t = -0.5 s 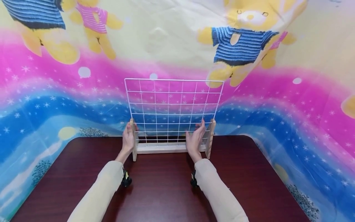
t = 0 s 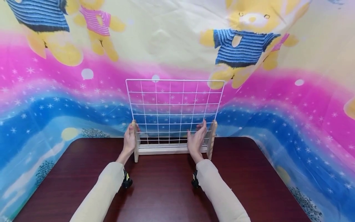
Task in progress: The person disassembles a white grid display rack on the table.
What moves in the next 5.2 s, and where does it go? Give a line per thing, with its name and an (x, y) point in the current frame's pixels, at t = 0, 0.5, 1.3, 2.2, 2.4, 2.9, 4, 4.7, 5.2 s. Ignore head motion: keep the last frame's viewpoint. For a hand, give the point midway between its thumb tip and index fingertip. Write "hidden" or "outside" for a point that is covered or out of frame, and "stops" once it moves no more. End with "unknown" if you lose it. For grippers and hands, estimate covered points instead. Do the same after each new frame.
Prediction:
white wire grid panel: (175, 115) (176, 113) (175, 108) (176, 100) (176, 99) (175, 96) (177, 90) (178, 84) (177, 82)
right hand: (198, 125) (198, 123) (199, 118) (201, 111) (201, 110) (201, 108) (203, 104) (204, 98) (204, 96)

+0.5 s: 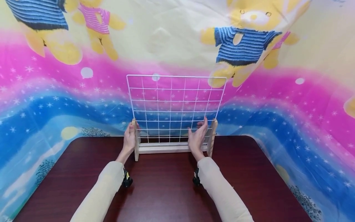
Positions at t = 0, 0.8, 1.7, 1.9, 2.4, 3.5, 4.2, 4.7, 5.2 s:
white wire grid panel: (176, 112) (176, 106) (177, 98) (177, 97) (175, 95) (177, 89) (178, 83) (177, 80) (178, 78)
right hand: (198, 122) (199, 117) (201, 110) (201, 109) (202, 107) (203, 102) (204, 97) (204, 95) (205, 93)

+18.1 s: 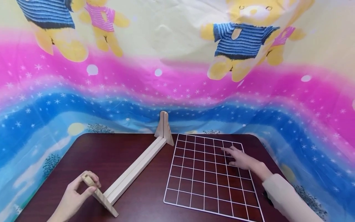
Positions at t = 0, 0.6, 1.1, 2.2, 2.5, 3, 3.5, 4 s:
white wire grid panel: (210, 171) (210, 171) (210, 172) (207, 171) (206, 171) (203, 169) (200, 168) (196, 167)
wooden rack stand: (139, 166) (140, 166) (139, 166) (136, 165) (135, 166) (133, 166) (131, 166) (129, 166)
left hand: (99, 184) (101, 185) (98, 190) (98, 192) (99, 192) (100, 193) stops
right hand: (227, 157) (229, 194) (229, 196) (228, 194) (226, 191) (224, 189) (221, 187) (217, 185)

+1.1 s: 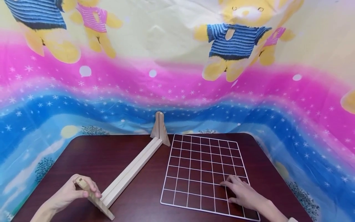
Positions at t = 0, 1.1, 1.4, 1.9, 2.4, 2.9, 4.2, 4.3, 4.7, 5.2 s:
white wire grid panel: (206, 171) (203, 171) (202, 170) (200, 169) (196, 168) (193, 167) (186, 167) stops
wooden rack stand: (135, 168) (132, 167) (131, 168) (129, 168) (127, 168) (124, 168) (122, 168) stops
left hand: (93, 193) (94, 195) (94, 196) (95, 197) (96, 198) (96, 199) (100, 201) stops
right hand: (225, 194) (224, 192) (223, 190) (220, 187) (217, 186) (214, 184) (205, 184) (205, 185) (205, 185) (202, 184)

